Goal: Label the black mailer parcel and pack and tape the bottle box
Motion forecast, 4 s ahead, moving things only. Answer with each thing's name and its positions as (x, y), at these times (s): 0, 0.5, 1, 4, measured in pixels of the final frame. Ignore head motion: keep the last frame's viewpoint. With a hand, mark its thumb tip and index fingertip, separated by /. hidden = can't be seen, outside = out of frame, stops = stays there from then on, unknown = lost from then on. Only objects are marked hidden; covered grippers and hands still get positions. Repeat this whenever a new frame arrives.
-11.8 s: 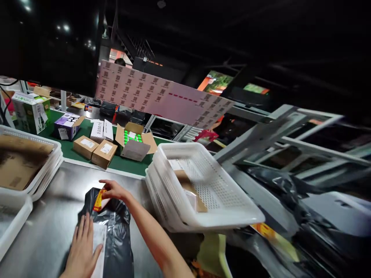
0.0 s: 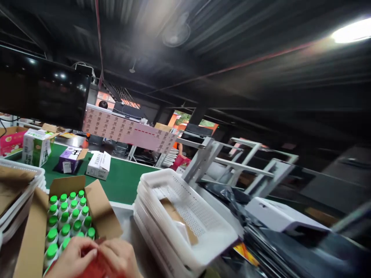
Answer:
cardboard box of green-capped bottles: (68, 225) (74, 228) (79, 226) (85, 272)
left hand: (100, 250)/(104, 252) (34, 241)/(33, 241) (60, 260)/(55, 241) (68, 239)/(66, 225)
right hand: (98, 254)/(93, 252) (130, 254)/(128, 251) (88, 254)/(88, 233) outside/(135, 273)

